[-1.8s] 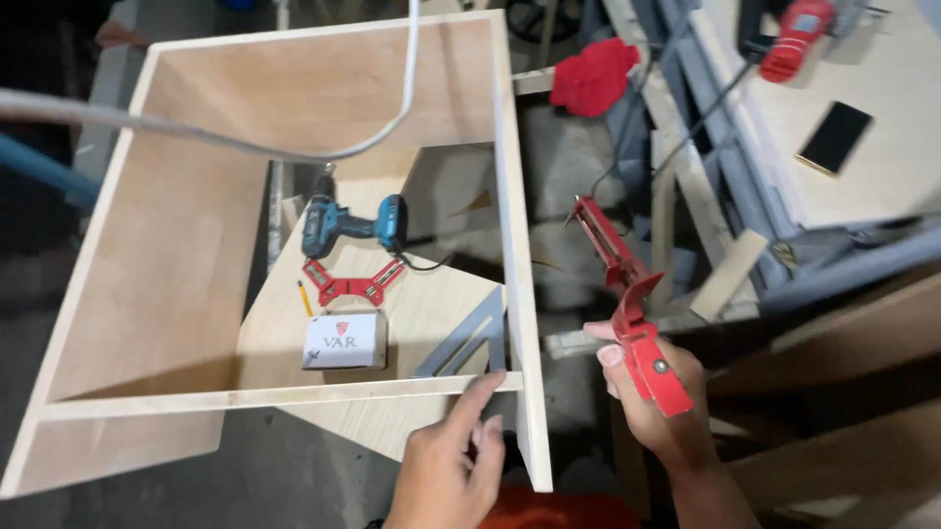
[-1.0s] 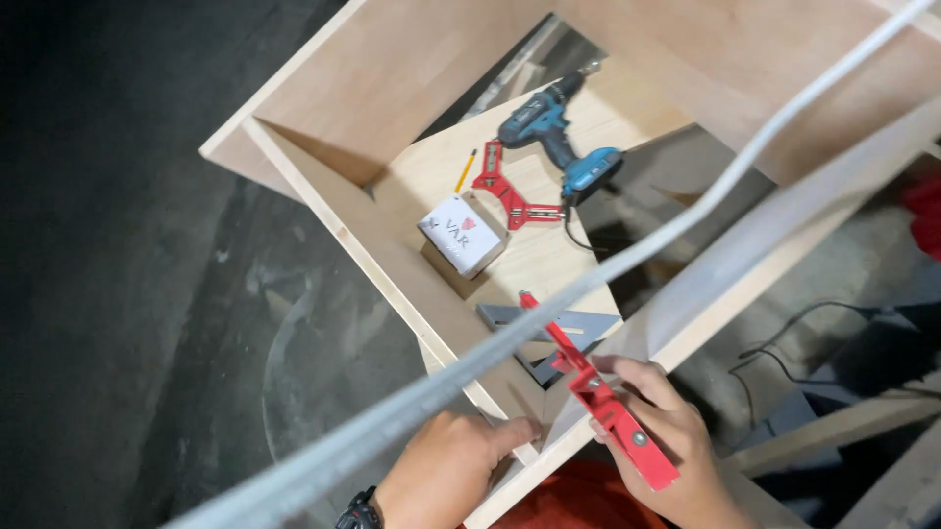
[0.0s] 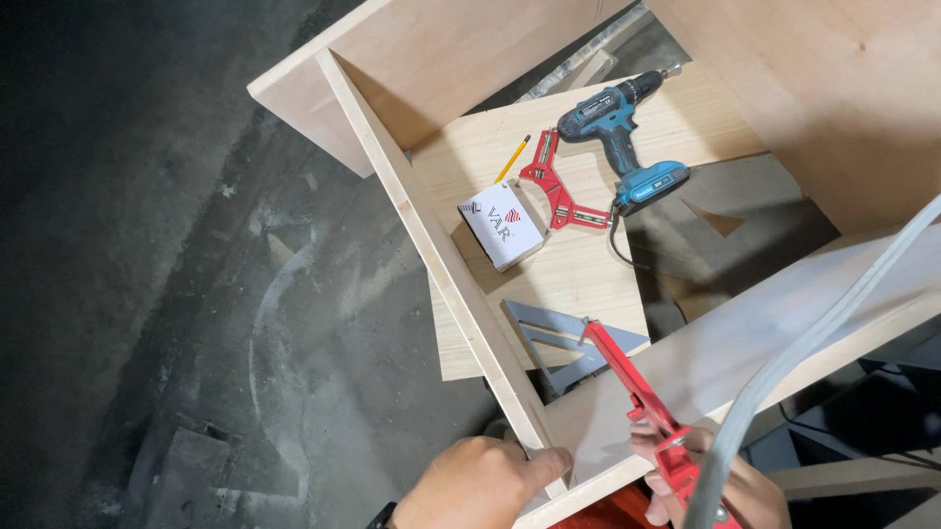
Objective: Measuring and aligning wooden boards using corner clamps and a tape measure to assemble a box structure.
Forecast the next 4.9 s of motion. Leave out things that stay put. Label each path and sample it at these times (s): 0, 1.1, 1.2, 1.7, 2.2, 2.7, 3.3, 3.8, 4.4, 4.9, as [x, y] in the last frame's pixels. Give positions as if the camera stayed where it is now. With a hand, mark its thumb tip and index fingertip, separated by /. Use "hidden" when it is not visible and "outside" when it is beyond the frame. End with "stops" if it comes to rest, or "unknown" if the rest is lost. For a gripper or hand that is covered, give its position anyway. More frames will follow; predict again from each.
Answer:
red corner clamp: [662, 429] [608, 432] [608, 431] [601, 434] [600, 434] [656, 428] [581, 456] [646, 492] outside [547, 485]
loose plywood cross board: [438, 272] [418, 271] [416, 271] [420, 270] [420, 277] [426, 286] [414, 285] [413, 290] [412, 289] [398, 281]
left hand: [545, 514]/[565, 462] [541, 505]/[570, 469] [547, 522]/[580, 473] [562, 485]/[576, 485] [556, 487]/[586, 481] [557, 482]/[586, 483] [543, 482]/[567, 465] [554, 482]/[525, 423] [493, 418]/[528, 403] [483, 416]/[538, 413]
right hand: [653, 465]/[639, 454] [623, 502]/[622, 516] [625, 502]/[623, 512] [617, 488]/[612, 467] [623, 488]/[608, 471] [635, 491]/[643, 464] outside/[612, 483] outside outside outside

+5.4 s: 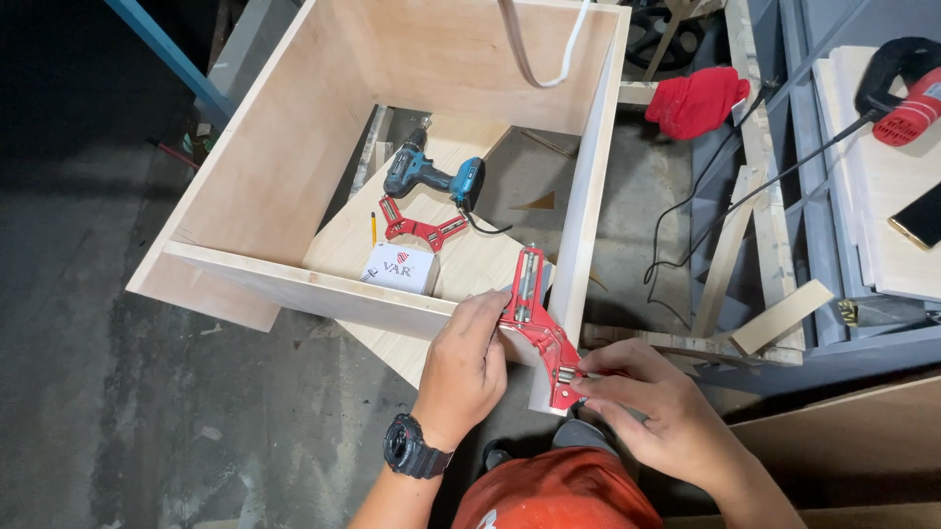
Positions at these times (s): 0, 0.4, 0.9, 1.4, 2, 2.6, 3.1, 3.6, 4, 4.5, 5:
red corner clamp: [548, 338] [546, 340] [543, 343] [549, 340] [547, 348] [549, 351] [546, 348] [576, 306] [558, 316] stops
left hand: [483, 337]/[508, 295] [482, 335]/[507, 296] [500, 323]/[513, 300] [516, 326]/[521, 303] [516, 328]/[521, 312] [517, 328]/[521, 318] [515, 326]/[520, 305] [502, 343]/[518, 312] [505, 327]/[517, 334] [505, 318]/[517, 325] [501, 318]/[513, 325]
right hand: [590, 402]/[577, 390] [599, 401]/[579, 399] [583, 405]/[575, 401] [593, 409]/[583, 394] [594, 420]/[581, 404] [595, 419]/[588, 386] [585, 412]/[568, 374] [564, 398]/[550, 352] [508, 426]/[516, 350] [514, 425]/[531, 347] [625, 315]/[612, 277]

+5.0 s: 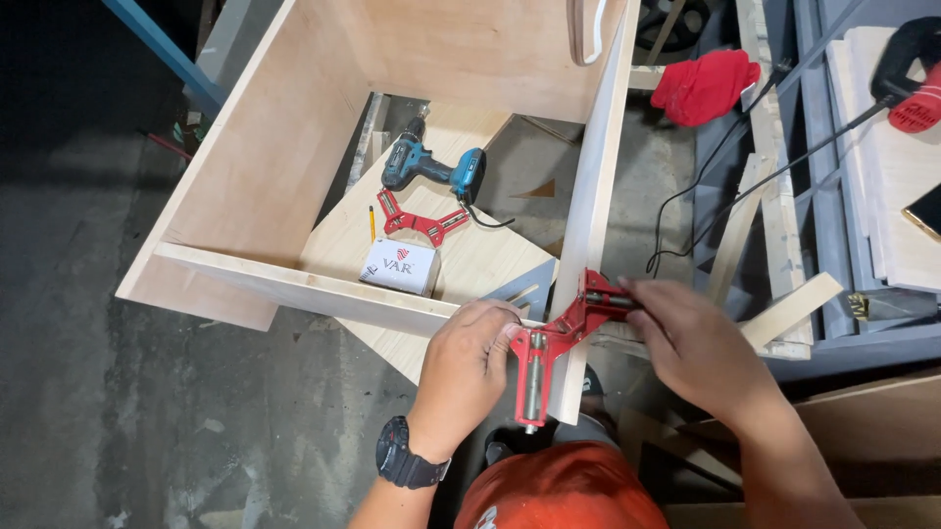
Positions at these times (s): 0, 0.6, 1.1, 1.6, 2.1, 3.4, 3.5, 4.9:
red corner clamp: [569, 326] [541, 360] [537, 355] [552, 365] [551, 364] [561, 311] [565, 315] [554, 300]
left hand: [509, 324]/[521, 331] [516, 366]/[515, 302] [494, 349]/[509, 286] [497, 322]/[514, 306] [502, 323]/[513, 313] [502, 316]/[517, 303] [502, 316]/[517, 308] [501, 315]/[516, 289]
right hand: [637, 318]/[623, 279] [597, 432]/[589, 389] [583, 432]/[580, 394] [636, 361]/[612, 343] [632, 350]/[609, 335] [641, 275]/[613, 260] stops

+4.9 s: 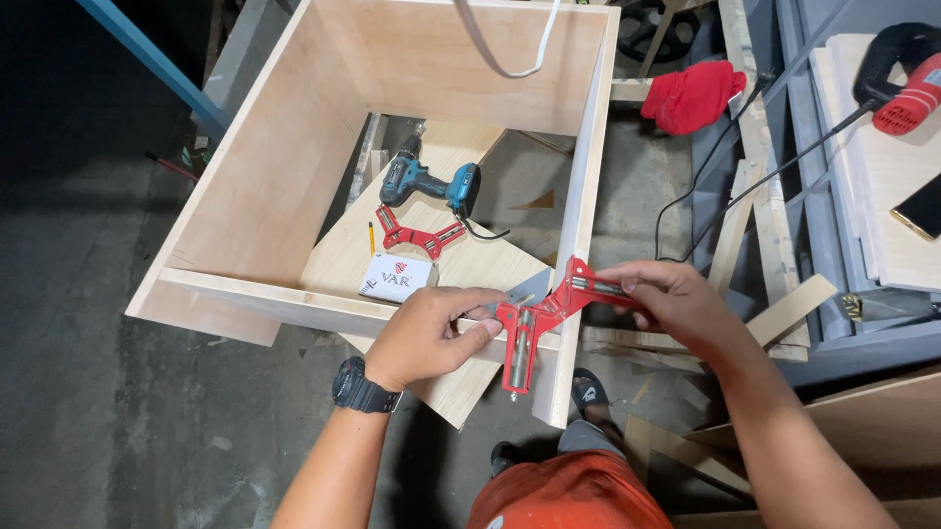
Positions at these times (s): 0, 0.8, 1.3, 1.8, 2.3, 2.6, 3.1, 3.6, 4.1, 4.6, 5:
red corner clamp: [548, 312] [548, 324] [549, 324] [553, 325] [557, 314] [561, 312] [558, 324] [535, 333] [554, 329] [545, 326] [545, 327]
loose plywood cross board: [353, 313] [351, 308] [350, 314] [347, 314] [311, 304] [303, 298] [305, 302] [291, 309] [304, 303] stops
left hand: [494, 327]/[508, 301] [504, 327]/[512, 326] [502, 325]/[506, 329] [506, 327]/[511, 328] [496, 342]/[510, 314] [510, 337]/[519, 311] [505, 347]/[517, 317] [481, 352]/[526, 322] [504, 348]/[515, 329] [495, 347]/[509, 326] [496, 346]/[514, 320]
right hand: [625, 283]/[600, 270] [627, 305]/[596, 291] [565, 395]/[579, 342] [526, 432]/[567, 342] [548, 380]/[577, 345] [561, 371]/[593, 345] [559, 355]/[583, 344] [557, 366]/[585, 348] [558, 377]/[586, 352] [560, 413]/[583, 388] [497, 379]/[541, 345]

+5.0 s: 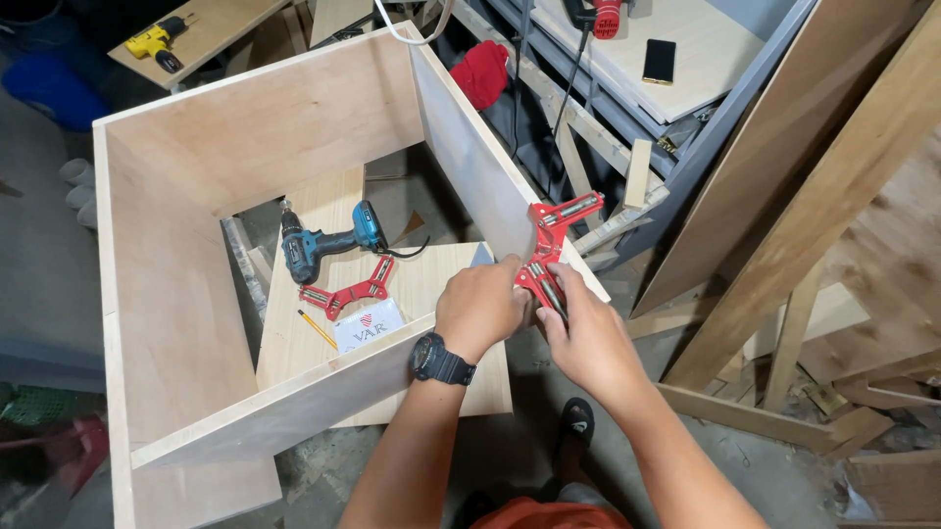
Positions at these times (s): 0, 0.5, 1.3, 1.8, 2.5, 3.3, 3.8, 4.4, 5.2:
red corner clamp: [547, 250] [548, 242] [580, 218] [597, 267] [548, 276] [554, 278] [554, 275] stops
loose plywood cross board: [324, 392] [321, 388] [326, 383] [330, 384] [337, 377] [340, 380] [340, 375] [336, 381] [330, 385]
left hand: [522, 293]/[514, 270] [520, 290]/[511, 267] [519, 292]/[507, 272] [497, 269]/[513, 242] [482, 244]/[477, 226] [526, 270]/[517, 234] [534, 283]/[536, 249] [532, 280]/[529, 241] [534, 291]/[513, 225]
right hand: [543, 314]/[551, 268] [542, 306]/[550, 269] [575, 287]/[586, 243] [672, 285]/[625, 268] [609, 255]/[566, 261] [625, 289]/[587, 275] [621, 284]/[595, 273] [622, 281]/[603, 264] [625, 273]/[606, 251]

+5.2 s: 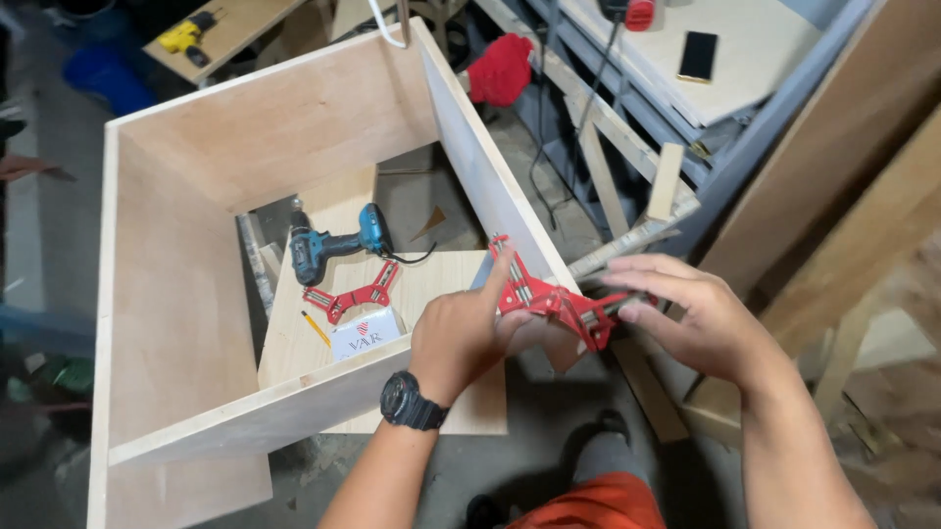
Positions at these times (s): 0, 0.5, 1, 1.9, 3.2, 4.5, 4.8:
loose plywood cross board: [309, 407] [352, 386] [366, 373] [369, 363] [391, 389] [382, 379] [382, 379]
left hand: [528, 320]/[509, 249] [529, 328]/[470, 260] [528, 319]/[482, 281] [522, 283]/[445, 328] [497, 365]/[506, 346] [506, 388]/[506, 377] [572, 297]/[558, 329]
right hand: [625, 312]/[605, 286] [605, 228]/[584, 228] [533, 286]/[493, 296] [523, 262]/[484, 290] [537, 280]/[538, 303] [535, 274]/[544, 294] [531, 278]/[540, 300]

